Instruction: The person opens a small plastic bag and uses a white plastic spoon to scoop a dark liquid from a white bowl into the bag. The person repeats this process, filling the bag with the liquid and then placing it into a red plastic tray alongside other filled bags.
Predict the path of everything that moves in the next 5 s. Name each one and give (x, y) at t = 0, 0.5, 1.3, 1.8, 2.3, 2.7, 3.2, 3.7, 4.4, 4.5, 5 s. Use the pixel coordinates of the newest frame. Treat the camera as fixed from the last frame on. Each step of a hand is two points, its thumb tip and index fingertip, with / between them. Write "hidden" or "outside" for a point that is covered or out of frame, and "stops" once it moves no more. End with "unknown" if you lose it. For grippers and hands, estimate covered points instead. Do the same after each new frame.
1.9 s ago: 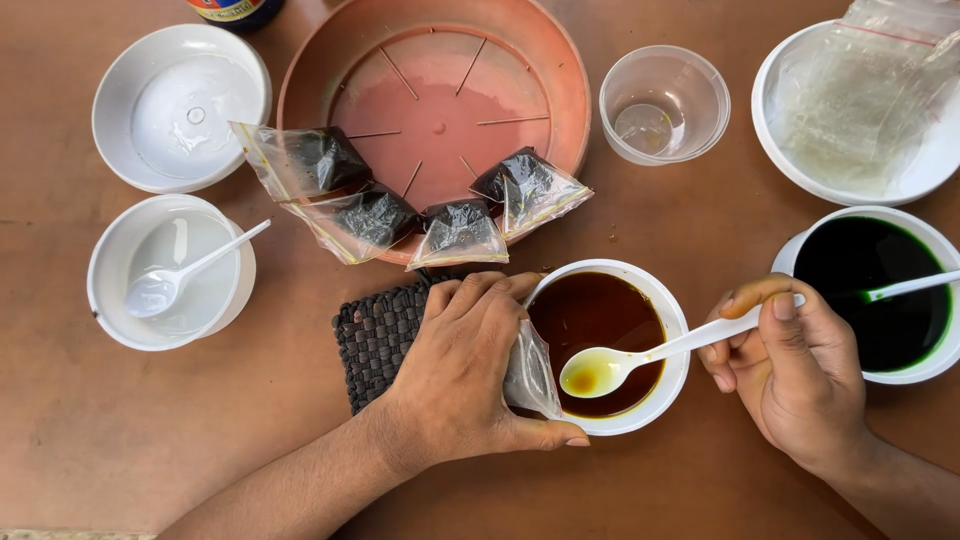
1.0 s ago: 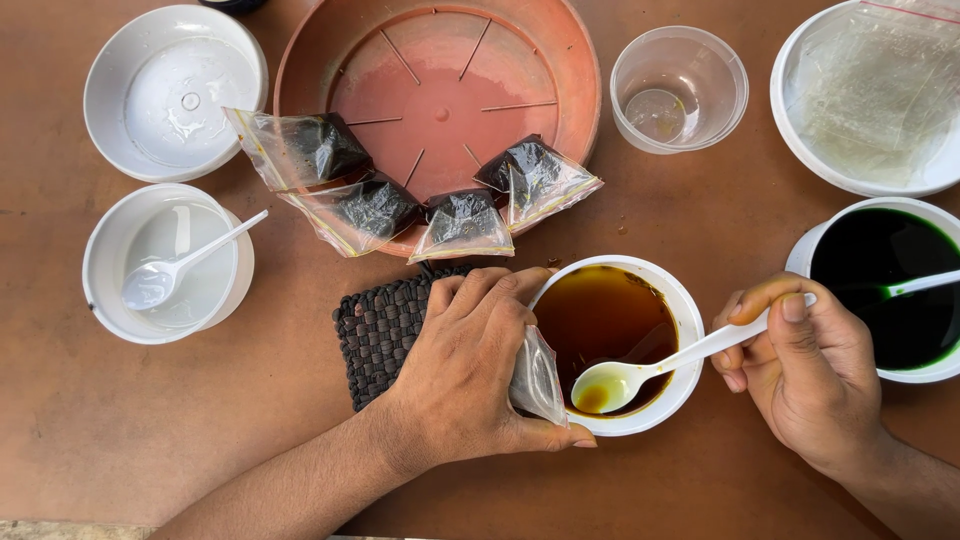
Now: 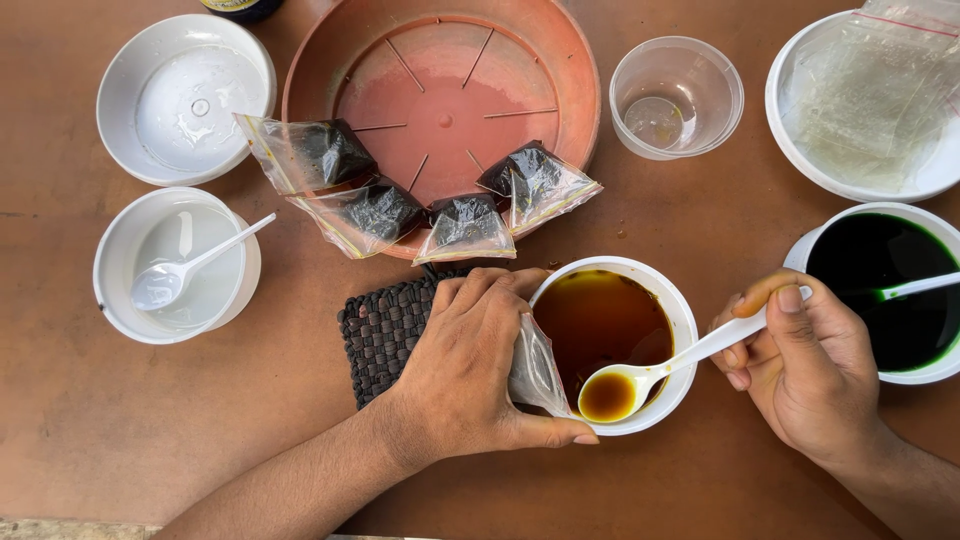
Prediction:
white plastic spoon with yellow stain: (679, 360) (682, 350) (685, 303) (622, 362) (592, 410) (748, 314) (682, 346) stops
small clear zip bag: (535, 369) (515, 356) (512, 360) (517, 368) (514, 375) (517, 367) (532, 375) (537, 372) stops
left hand: (596, 447)/(544, 296) (574, 410)/(511, 316) (566, 404)/(516, 339) (572, 417)/(518, 336) (570, 423)/(518, 346) (568, 411)/(516, 342) (585, 471)/(545, 288) (594, 467)/(542, 304) (594, 458)/(554, 290) stops
right hand: (781, 290)/(744, 317) (797, 288)/(760, 312) (849, 227)/(784, 260) (724, 351)/(676, 329) (677, 453)/(623, 370) outside/(878, 290) (802, 295)/(749, 313) (792, 295)/(743, 314) (789, 293)/(742, 308) (790, 292)/(745, 309) (799, 292)/(753, 312)

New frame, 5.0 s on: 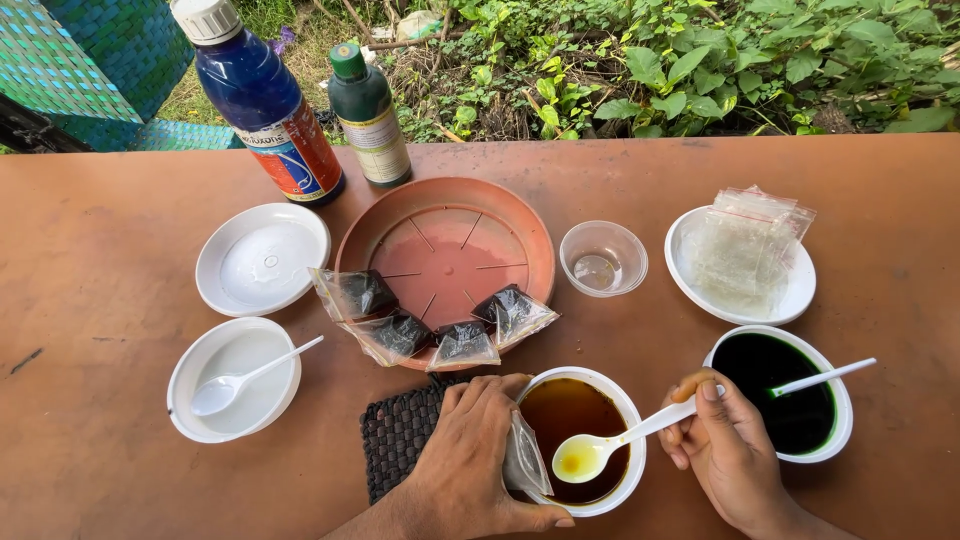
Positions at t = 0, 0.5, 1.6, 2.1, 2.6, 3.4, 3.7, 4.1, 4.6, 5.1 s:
white plastic spoon with yellow stain: (634, 432) (636, 435) (637, 437) (638, 445) (634, 447) (637, 447) (639, 435) (652, 415) (640, 397) (574, 452)
small clear zip bag: (523, 455) (523, 459) (523, 462) (524, 456) (526, 457) (524, 455) (516, 445) (509, 440) (507, 448) (497, 451)
left hand: (569, 527)/(531, 390) (571, 528)/(533, 386) (569, 525)/(534, 382) (570, 517)/(523, 398) (570, 516)/(517, 411) (571, 513)/(526, 392) (557, 488)/(515, 406) (546, 474)/(508, 415) (547, 480)/(511, 420) (547, 481)/(497, 425)
right hand: (705, 387)/(679, 405) (703, 388)/(678, 408) (701, 386)/(675, 407) (700, 390)/(679, 409) (695, 392)/(675, 414) (695, 388)/(679, 410) (702, 378)/(687, 402) (728, 367)/(706, 387) (727, 347)/(708, 371) (630, 457)/(614, 431)

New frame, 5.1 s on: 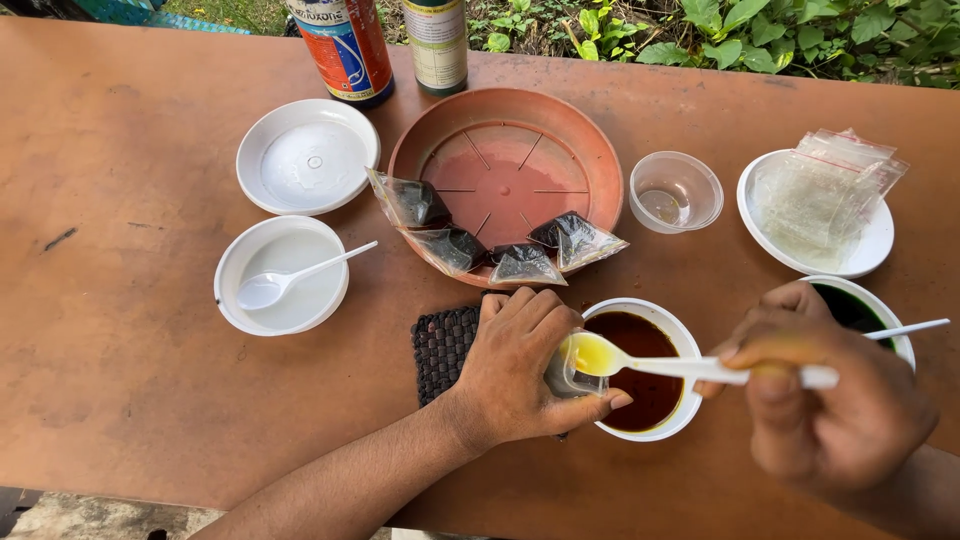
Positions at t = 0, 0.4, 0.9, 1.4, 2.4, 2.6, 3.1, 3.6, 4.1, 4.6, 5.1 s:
white plastic spoon with yellow stain: (682, 368) (741, 325) (694, 368) (690, 372) (696, 382) (697, 384) (696, 384) (695, 384) (698, 381) (702, 367) (724, 320)
left hand: (628, 399)/(574, 342) (601, 388)/(557, 342) (629, 417)/(566, 329) (627, 443)/(579, 327) (627, 444)/(592, 325) (627, 443)/(596, 316) (629, 443)/(598, 315) (633, 441)/(599, 315) (635, 439)/(592, 324) (631, 393)/(581, 340) (621, 394)/(564, 350)
right hand: (759, 374)/(726, 351) (893, 290)/(840, 310) (783, 335)/(754, 348) (772, 337)/(743, 350) (773, 332)/(744, 354) (773, 332)/(743, 354) (771, 334)/(743, 357) (768, 333)/(742, 355) (770, 326)/(743, 350) (777, 313)/(750, 337) (835, 260)/(796, 290)

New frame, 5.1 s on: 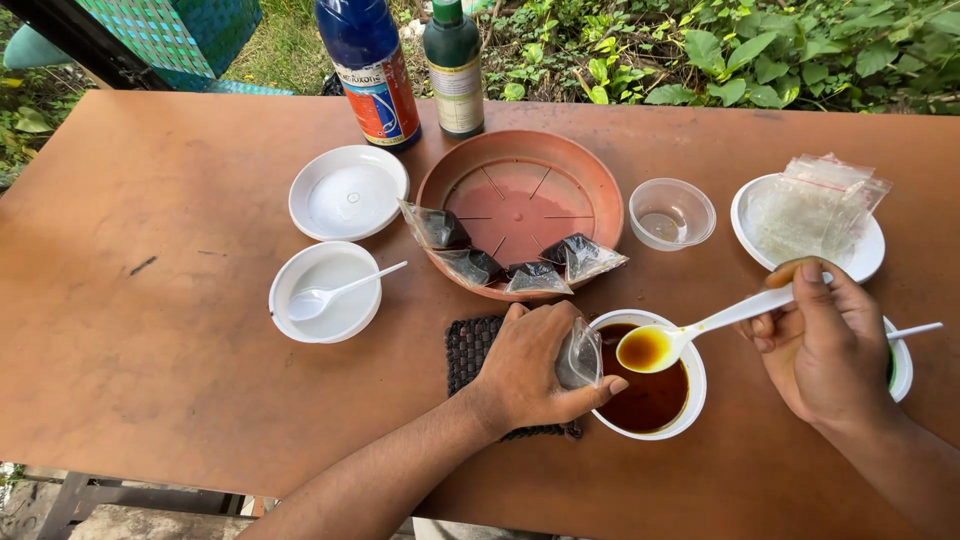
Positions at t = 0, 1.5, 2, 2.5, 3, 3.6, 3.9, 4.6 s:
white plastic spoon with yellow stain: (713, 321) (716, 368) (694, 385) (694, 388) (698, 383) (697, 382) (713, 363) (689, 317)
small clear zip bag: (579, 357) (590, 359) (595, 372) (596, 375) (597, 365) (579, 353) stops
left hand: (619, 384)/(569, 350) (632, 440)/(589, 323) (631, 443)/(590, 333) (634, 437)/(598, 325) (639, 422)/(604, 317) (622, 380)/(573, 343) (617, 377)/(568, 351) (620, 388)/(575, 352)
right hand: (803, 262)/(774, 291) (806, 320)/(781, 340) (765, 339)/(739, 359) (760, 341)/(736, 362) (767, 333)/(745, 357) (766, 334)/(743, 354) (796, 319)/(770, 340) (789, 267)/(758, 292)

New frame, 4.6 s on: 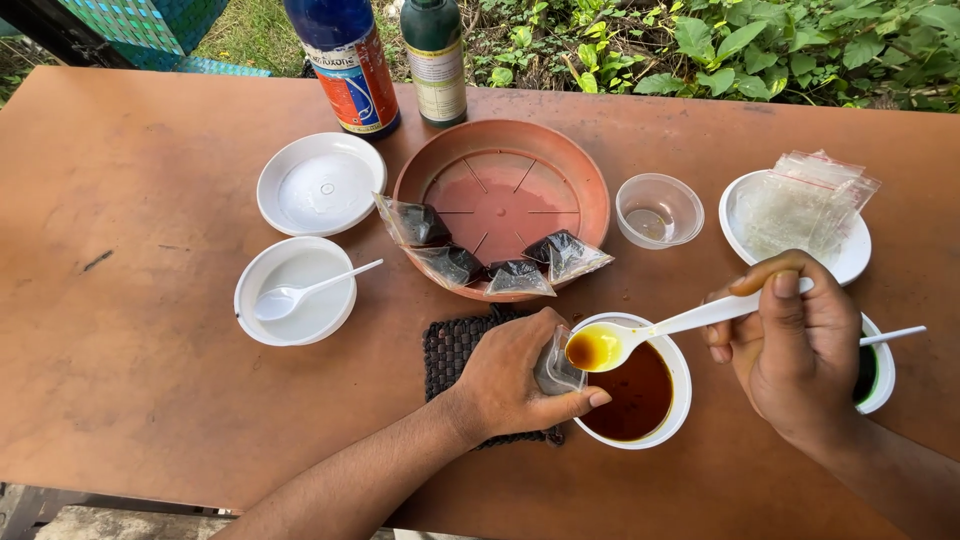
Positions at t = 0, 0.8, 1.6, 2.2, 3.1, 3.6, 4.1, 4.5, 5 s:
white plastic spoon with yellow stain: (675, 322) (714, 343) (683, 389) (685, 392) (685, 392) (684, 391) (682, 386) (683, 380) (711, 356)
small clear zip bag: (559, 364) (561, 364) (578, 377) (575, 387) (575, 391) (577, 381) (576, 365) (572, 366) (567, 375)
left hand: (602, 396)/(557, 356) (591, 394)/(562, 347) (610, 440)/(578, 329) (609, 447)/(575, 349) (606, 451)/(572, 354) (609, 445)/(582, 326) (610, 404)/(570, 343) (607, 399)/(576, 357) (602, 408)/(561, 362)
right hand: (781, 274)/(747, 298) (823, 311)/(791, 326) (757, 343)/(731, 365) (754, 343)/(732, 369) (752, 343)/(729, 368) (754, 339)/(734, 363) (751, 333)/(732, 358) (757, 328)/(736, 356) (809, 303)/(781, 324)

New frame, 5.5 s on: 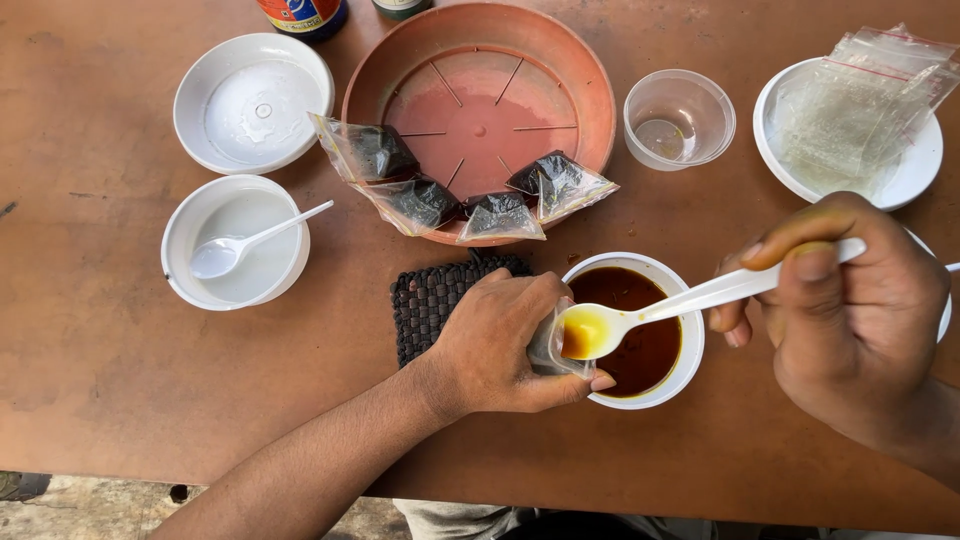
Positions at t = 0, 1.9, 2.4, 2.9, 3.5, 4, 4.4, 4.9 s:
white plastic spoon with yellow stain: (687, 301) hidden hidden (660, 332) (677, 323) (661, 296) (655, 304) (662, 299)
small clear zip bag: (559, 345) (542, 348) (539, 350) (547, 356) (543, 345) (539, 344) stops
left hand: (603, 385)/(560, 310) (587, 401)/(541, 324) (581, 399)/(536, 325) (586, 401)/(541, 329) (580, 390)/(549, 326) (580, 391)/(541, 321) (581, 387)/(539, 321) (574, 406)/(529, 319)

